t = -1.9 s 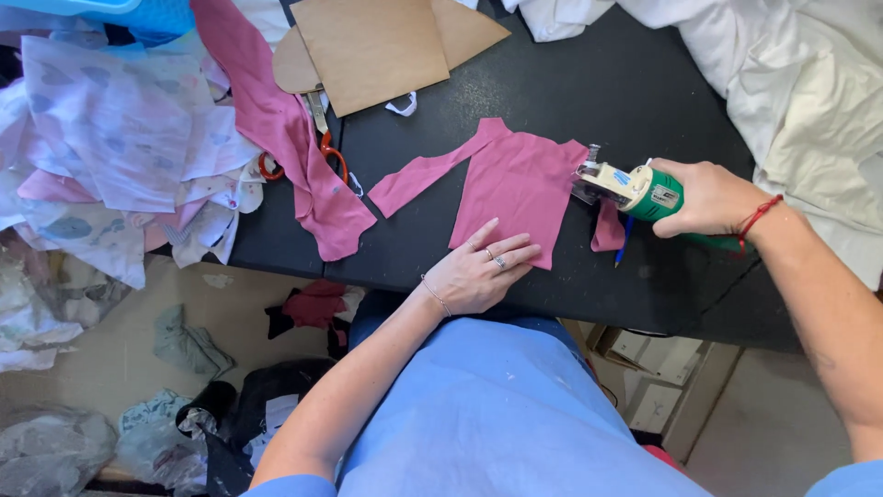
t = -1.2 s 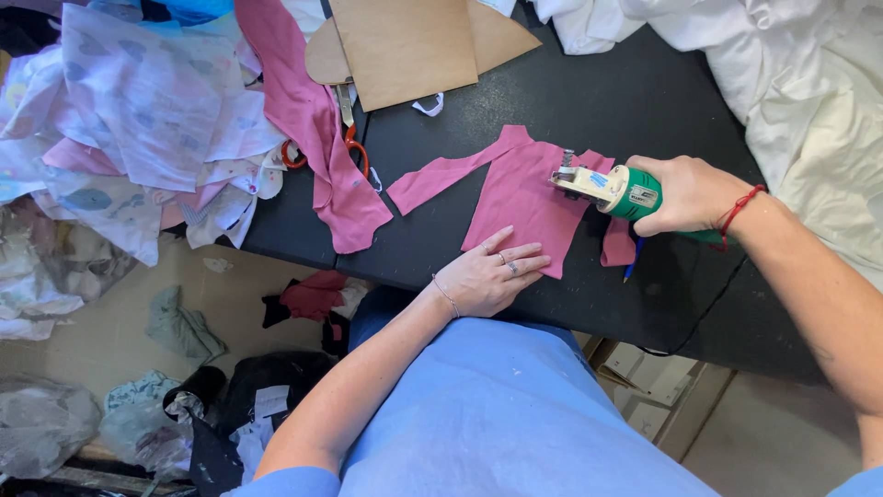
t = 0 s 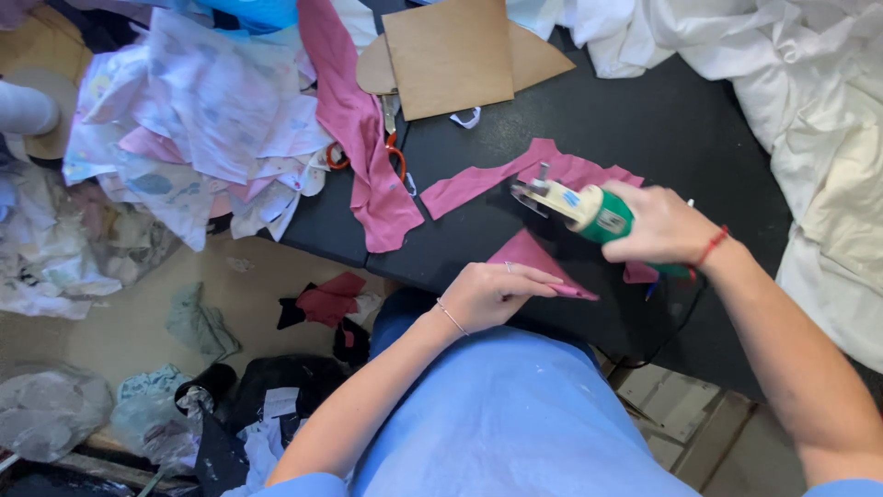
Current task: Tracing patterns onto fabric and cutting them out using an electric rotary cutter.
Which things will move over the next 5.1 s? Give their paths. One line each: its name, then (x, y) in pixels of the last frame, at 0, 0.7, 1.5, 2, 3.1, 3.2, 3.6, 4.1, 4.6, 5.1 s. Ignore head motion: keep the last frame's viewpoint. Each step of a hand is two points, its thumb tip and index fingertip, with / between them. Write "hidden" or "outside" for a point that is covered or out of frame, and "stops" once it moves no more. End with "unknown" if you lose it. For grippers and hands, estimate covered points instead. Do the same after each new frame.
green and cream electric rotary cutter: (600, 214) (733, 327) (747, 325) stops
blue pen with white cap: (653, 284) (653, 284) (653, 284) (673, 226) (497, 253) (487, 265) (505, 266) (637, 300) (662, 268) (600, 311)
pink fabric rectangle: (535, 262) outside outside stops
long thin pink fabric strip: (541, 153) (541, 153) (555, 213) (488, 227) outside stops
large pink fabric piece: (356, 127) (356, 127) (356, 127) (356, 127) (356, 127) (355, 132) (386, 170) (495, 210) (519, 239) (520, 239)
left hand: (529, 289)/(551, 294) (495, 23)/(522, 11) (605, 207)/(613, 198) (442, 243)/(437, 232) (336, 138)/(306, 145) (347, 133)/(319, 138) (344, 215)/(357, 186) (444, 198)/(441, 155) (456, 217)/(463, 202) (473, 262)/(468, 251)
right hand: (606, 254)/(590, 201) (705, 342)/(748, 330) (699, 277)/(733, 270) (661, 235)/(668, 239) (533, 199)/(511, 230) (511, 208)/(492, 228) (472, 259)/(491, 203) (582, 290)/(591, 290) (617, 274)/(626, 266) (566, 324)/(579, 313)

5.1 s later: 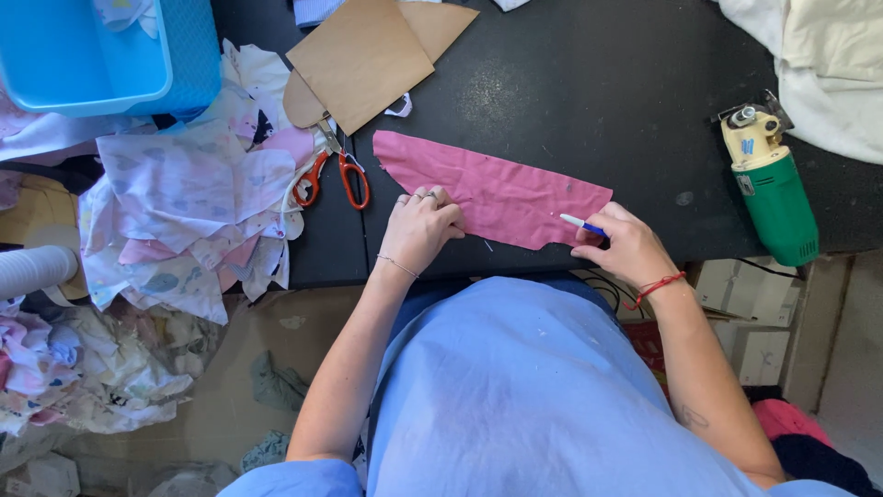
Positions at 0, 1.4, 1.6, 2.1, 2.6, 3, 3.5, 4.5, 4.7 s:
blue pen with white cap: (590, 228) (626, 207) (628, 229) (618, 231) (669, 262) outside (649, 245) (615, 115) (625, 157)
large pink fabric piece: (497, 193) (476, 188) (452, 204) (467, 201) (514, 246) (604, 80) (510, 157) stops
left hand: (462, 233)/(451, 225) (544, 250)/(548, 238) (553, 274)/(545, 267) (548, 269)/(545, 252) (523, 290)/(511, 286) (388, 31)/(394, 2) (460, 255)/(461, 252) (446, 154)/(435, 136) (444, 210)/(420, 206)
right hand: (573, 254)/(581, 239) (557, 232)/(555, 212) (562, 248)/(555, 225) (562, 250)/(557, 228) (606, 280)/(596, 270) (794, 39)/(837, 21) (606, 261)/(601, 247) (589, 140)/(600, 116) (598, 170)/(601, 159)

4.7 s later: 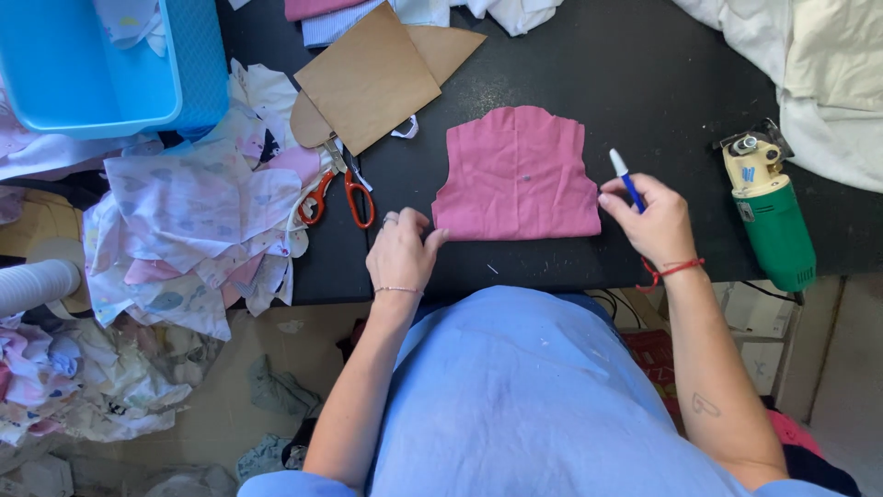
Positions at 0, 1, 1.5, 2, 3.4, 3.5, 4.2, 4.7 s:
blue pen with white cap: (629, 185) (692, 139) (729, 175) (578, 212) (618, 193) (609, 198) (589, 202) (581, 202)
large pink fabric piece: (517, 177) (589, 163) (577, 155) (516, 182) (503, 153) stops
rectangular cardboard template: (367, 77) (367, 77) (367, 77) (367, 77) (540, 200) (539, 204) (522, 204) (517, 204)
left hand: (448, 232)/(424, 227) (487, 232)/(506, 203) (461, 201)/(483, 207) (451, 239)/(462, 241) (503, 248)/(521, 228) (490, 254)/(506, 238) (451, 235)/(457, 228) (501, 231)/(513, 219)
right hand: (601, 196)/(605, 185) (641, 154)/(670, 130) (675, 185)/(697, 174) (563, 225)/(564, 215) (588, 203)/(598, 197) (580, 210)/(593, 198) (561, 213)/(574, 201) (558, 216)/(570, 202)

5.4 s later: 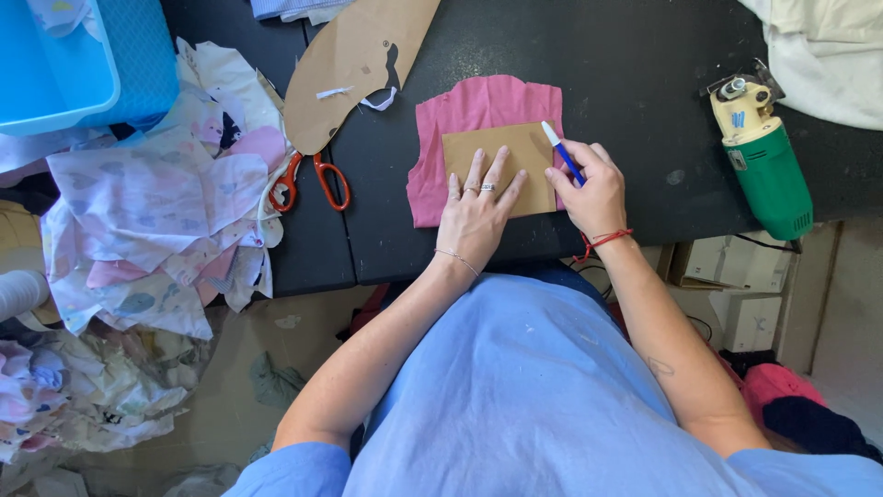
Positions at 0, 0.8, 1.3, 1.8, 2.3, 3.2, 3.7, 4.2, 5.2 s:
green and cream electric rotary cutter: (760, 155) (760, 155) (760, 155) (760, 155) (760, 155) (760, 155) (760, 155) (760, 155) (747, 187)
blue pen with white cap: (564, 156) (558, 150) (557, 150) (588, 140) (463, 172) (507, 118) (616, 129) (580, 220) (680, 118)
rectangular cardboard template: (499, 171) (499, 172) (498, 173) (500, 170) (504, 162) (484, 171) (495, 173) (494, 173) (289, 99)
left hand: (496, 207)/(524, 176) (506, 208)/(520, 172) (505, 209)/(521, 173) (508, 206)/(520, 173) (504, 215)/(509, 212) (501, 198)/(517, 168) (524, 181)/(531, 167) (535, 225)/(539, 160) (422, 197)/(424, 200)
right hand: (550, 169)/(557, 145) (546, 164)/(544, 131) (545, 166)/(544, 131) (552, 142)/(540, 147) (446, 199)/(443, 197) (472, 125)/(470, 115) (578, 121)/(579, 113) (566, 200)/(564, 193) (718, 201)/(758, 186)

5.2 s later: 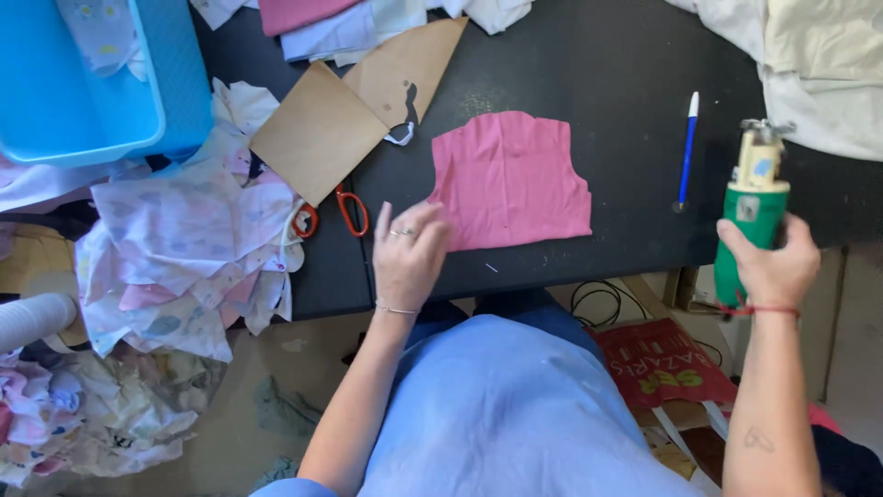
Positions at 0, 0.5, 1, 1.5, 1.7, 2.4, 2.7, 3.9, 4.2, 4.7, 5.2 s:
green and cream electric rotary cutter: (753, 214) (511, 331) (481, 313) (475, 282) (471, 256) (523, 225) (609, 320) (598, 269) (597, 243) (594, 205) (647, 158)
large pink fabric piece: (510, 182) (510, 182) (490, 181) (494, 181) (496, 178) (501, 182) (501, 182) (514, 176) (513, 178) (508, 178) (503, 177)
short pink fabric strip: hidden hidden hidden hidden hidden (392, 205) (366, 210) stops
left hand: (443, 223)/(445, 226) (443, 247)/(439, 243) (441, 246)/(436, 243) (441, 248)/(436, 243) (442, 248)/(435, 243) (348, 219)/(352, 217) (447, 227)/(452, 235) (539, 256)/(553, 234) (538, 257)/(551, 234) (538, 255)/(550, 235) (533, 256)/(543, 245)
right hand: (727, 228)/(765, 213) (481, 349)/(519, 324) (444, 321)/(490, 307) (438, 289)/(485, 274) (432, 264)/(481, 245) (487, 244)/(515, 208) (572, 334)/(609, 305) (563, 276)/(600, 262) (563, 251)/(599, 237) (557, 215)/(592, 201) (654, 194)/(647, 153)

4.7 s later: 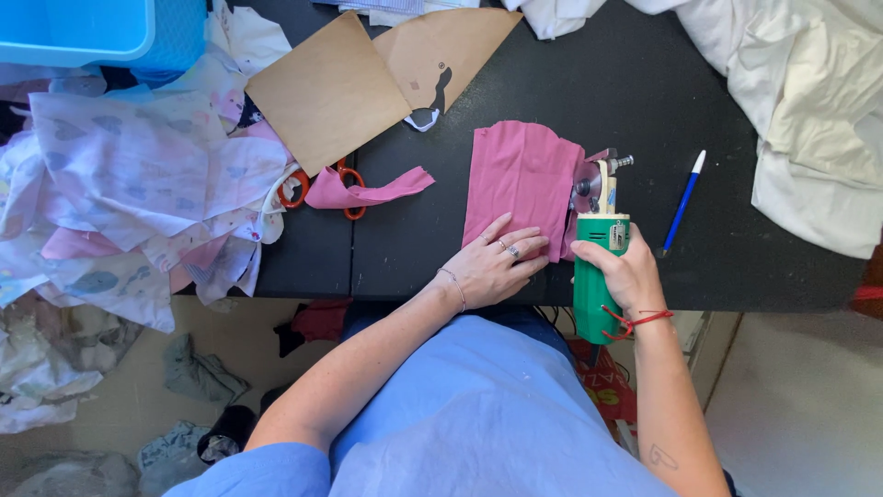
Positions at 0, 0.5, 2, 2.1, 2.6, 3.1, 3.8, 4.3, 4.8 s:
green and cream electric rotary cutter: (602, 242) (653, 207) (613, 171) (605, 172) (563, 169) (532, 171) (752, 241) (741, 261) (719, 288)
large pink fabric piece: (520, 193) (519, 193) (511, 190) (511, 190) (499, 197) (495, 207) (535, 240) (535, 240) (465, 227)
short pink fabric strip: (367, 192) (367, 192) (367, 192) (367, 192) (367, 192) (367, 192) (367, 192) (322, 195) (317, 240)
curved pink fabric strip: hidden (606, 219) (606, 219) (606, 219) (606, 219) (606, 219) (571, 165) (450, 206) (298, 271)
left hand: (531, 275)/(549, 259) (529, 277)/(540, 267) (554, 227)/(569, 207) (555, 228)/(570, 206) (553, 229)/(570, 207) (556, 227)/(571, 207) (548, 167)/(529, 131) (409, 200)/(397, 204) (308, 254)/(305, 240)
right hand: (566, 244)/(598, 236) (652, 241)/(652, 199) (632, 203)/(612, 162) (625, 201)/(607, 160) (584, 197)/(565, 151) (549, 200)/(534, 147) (707, 243)/(768, 231) (695, 247)/(756, 236) (492, 198)/(508, 194)

